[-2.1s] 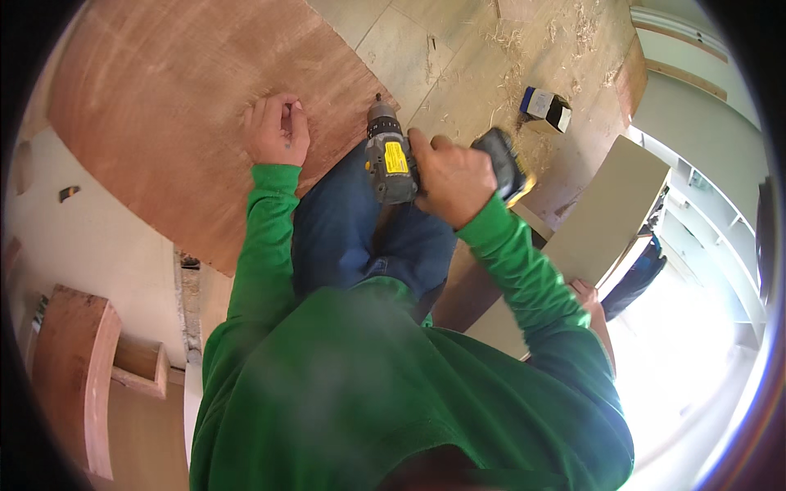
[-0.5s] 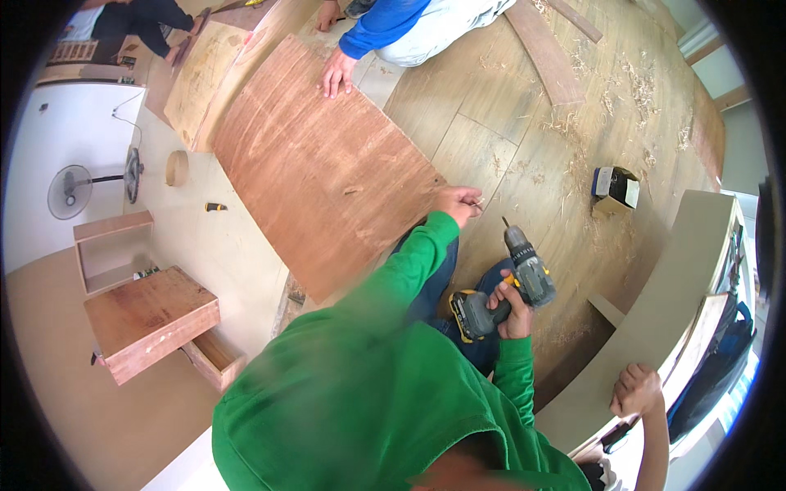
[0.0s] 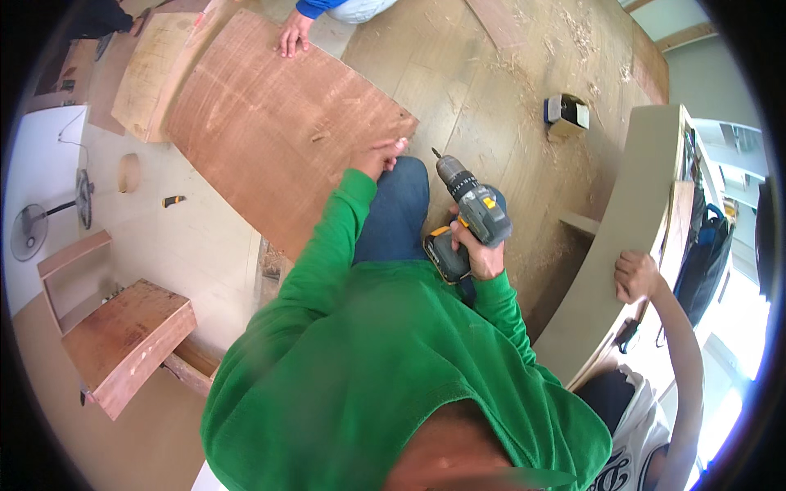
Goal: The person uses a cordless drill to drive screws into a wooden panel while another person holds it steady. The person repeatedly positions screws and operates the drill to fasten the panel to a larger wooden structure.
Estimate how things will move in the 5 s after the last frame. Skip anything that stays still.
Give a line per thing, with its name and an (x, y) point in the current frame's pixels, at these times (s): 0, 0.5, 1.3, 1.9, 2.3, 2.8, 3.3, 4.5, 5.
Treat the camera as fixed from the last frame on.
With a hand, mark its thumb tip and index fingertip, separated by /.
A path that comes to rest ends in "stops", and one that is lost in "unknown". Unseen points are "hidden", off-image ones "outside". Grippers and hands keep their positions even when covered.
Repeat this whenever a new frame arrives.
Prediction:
grey and yellow cordless drill: (474, 218) (457, 215) (437, 182) (413, 151) (383, 78) (343, 38) (343, 32) (343, 47) (345, 42)
small black screw: (425, 138) (408, 139) (384, 126) (371, 116) (352, 95) (326, 69) (301, 46) hidden (303, 49)
left hand: (400, 145)/(404, 144) (383, 125)/(403, 125) (370, 116)/(388, 118) (362, 108)/(378, 109) (345, 67)/(356, 59) (315, 47)/(325, 35) (302, 72)/(301, 71) (317, 58)/(316, 49) (306, 62)/(286, 48)
right hand: (454, 227)/(457, 211) (437, 221)/(441, 214) (417, 195)/(420, 190) (408, 170)/(409, 147) (379, 94)/(383, 84) (335, 49)/(346, 46) (336, 46)/(340, 43) (336, 60)/(343, 58) (341, 55)/(346, 52)

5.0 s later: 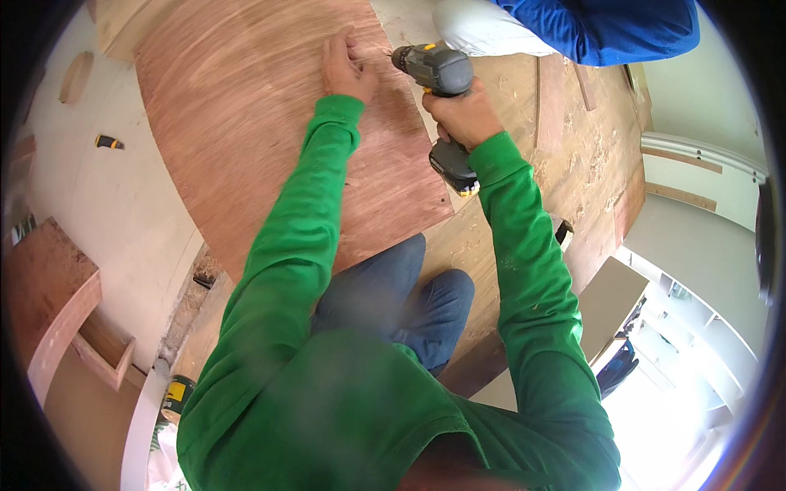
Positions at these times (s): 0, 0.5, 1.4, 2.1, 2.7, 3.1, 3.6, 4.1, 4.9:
grey and yellow cordless drill: (442, 86) (439, 89) (445, 49) (433, 32) (434, 47) (425, 34) (508, 259) (468, 293) (481, 283)
left hand: (366, 62)/(357, 31) (362, 62)/(355, 28) (367, 67)/(363, 30) (369, 69)/(362, 38) (368, 65)/(358, 37) (369, 63)/(366, 35) (373, 68)/(385, 51) (363, 69)/(368, 49) (353, 71)/(365, 49)
right hand: (429, 98)/(434, 97) (429, 105)/(434, 98) (440, 67)/(447, 68) (440, 48)/(444, 45) (425, 65)/(438, 71) (423, 58)/(438, 63) (496, 266)/(498, 260) (457, 300)/(460, 298) (472, 286)/(471, 286)

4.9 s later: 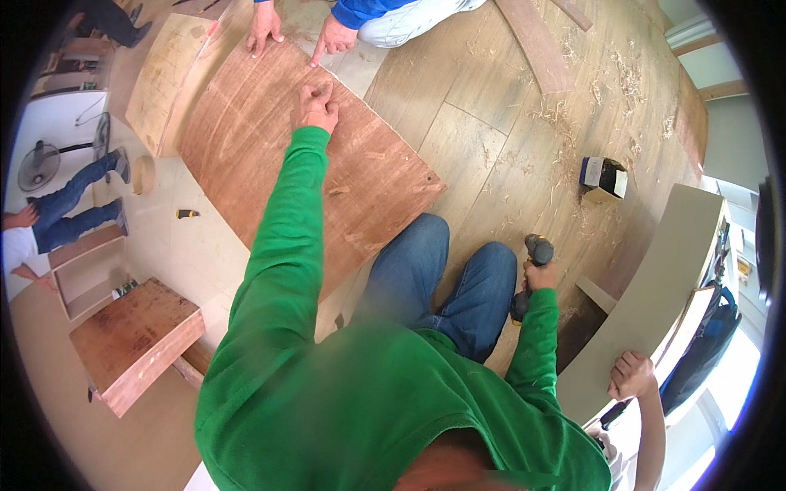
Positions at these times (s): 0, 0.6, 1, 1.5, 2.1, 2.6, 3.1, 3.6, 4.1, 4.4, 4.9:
grey and yellow cordless drill: (537, 258) (542, 262) (493, 203) (363, 99) (365, 96) (361, 90) (340, 83) (341, 95) (442, 160) (534, 228) (527, 245)
left hand: (330, 105)/(330, 84) (326, 108)/(316, 91) (279, 130)/(259, 124) (285, 133)/(263, 126) (285, 134)/(262, 126) (287, 134)/(264, 127) (287, 134)/(264, 125) (291, 137)/(269, 128) (285, 133)/(263, 127) (284, 126)/(266, 114) (324, 97)/(310, 78)
right hand: (527, 263)/(527, 263) (532, 267)/(532, 266) (486, 229)/(495, 213) (385, 129)/(383, 99) (385, 125)/(386, 98) (378, 119)/(383, 98) (366, 108)/(370, 86) (367, 125)/(368, 96) (468, 192)/(463, 156) (519, 244)/(527, 236) (513, 256)/(526, 237)

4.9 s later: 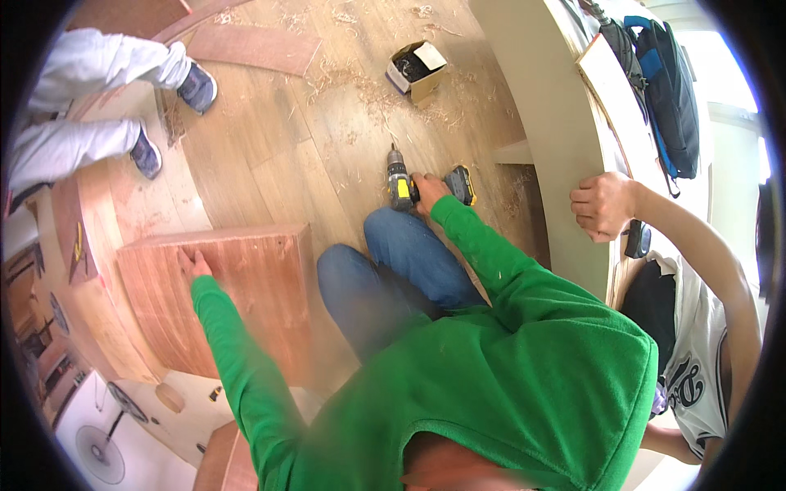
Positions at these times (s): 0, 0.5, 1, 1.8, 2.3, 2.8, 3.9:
grey and yellow cordless drill: (415, 188) (410, 187) (410, 187) (410, 187) (410, 187) (410, 187) (365, 277)
small black screw: hidden hidden hidden hidden (417, 50) (348, 249) (288, 362)
left hand: (196, 250)/(177, 247) (240, 324)/(236, 323) (338, 376)/(334, 376) (331, 353)/(327, 351) (315, 329)/(313, 327) (338, 253)/(335, 245) (279, 368)/(282, 358)
right hand: (420, 203)/(415, 179) (403, 63)/(406, 65) (416, 58)/(411, 52) (416, 60)/(410, 54) (421, 51)/(418, 49) (351, 245)/(350, 244) (374, 286)/(361, 266)

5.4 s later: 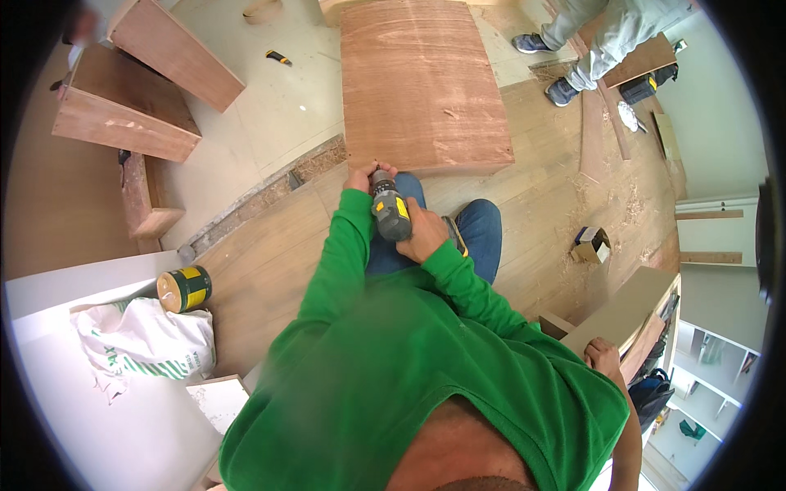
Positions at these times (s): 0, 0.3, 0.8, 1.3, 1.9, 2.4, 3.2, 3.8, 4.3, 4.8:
grey and yellow cordless drill: (394, 214) (422, 208) (387, 134) (358, 63) (361, 68) (372, 77) (369, 48) (367, 38) stops
small black screw: hidden hidden (387, 122) (369, 83) (369, 86) (372, 86) (375, 78) (351, 62) stops
left hand: (372, 162)/(384, 166) (400, 159)/(411, 164) (374, 107)/(383, 109) (356, 67)/(362, 64) (352, 71)/(359, 69) (354, 73)/(360, 73) (357, 70)/(361, 69) (353, 72)/(353, 73) (356, 67)/(353, 60) (356, 67)/(353, 60)
right hand: (399, 240)/(407, 206) (421, 233)/(428, 205) (385, 156)/(390, 134) (362, 75)/(365, 70) (361, 83)/(365, 73) (371, 93)/(373, 78) (372, 61)/(372, 58) (366, 51)/(368, 50) stops

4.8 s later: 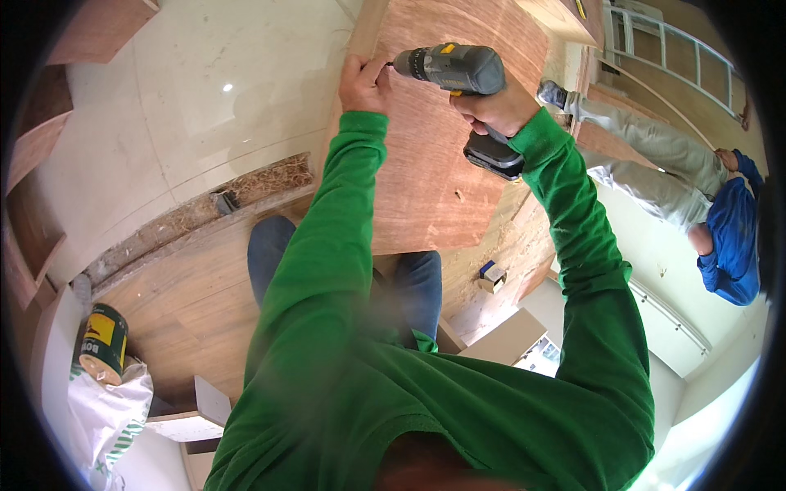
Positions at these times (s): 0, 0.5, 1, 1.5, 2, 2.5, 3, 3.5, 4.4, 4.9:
grey and yellow cordless drill: (467, 86) (467, 81) (462, 78) (460, 82) (451, 72) (437, 117) (436, 296) (422, 295) stops
left hand: (383, 67)/(387, 57) (382, 68)/(388, 55) (379, 98)/(362, 76) (380, 100)/(364, 79) (380, 99)/(365, 80) (375, 88)/(368, 56) (367, 78)/(351, 50) (320, 175)/(258, 161) (275, 225)/(257, 221) (371, 261)/(365, 253)
right hand: (453, 104)/(453, 94) (454, 101)/(453, 93) (454, 102)/(452, 89) (457, 107)/(454, 93) (454, 99)/(441, 78) (438, 146)/(442, 112) (426, 302)/(435, 299) (467, 284)/(466, 281) (487, 264)/(488, 263) (480, 282)/(482, 279)

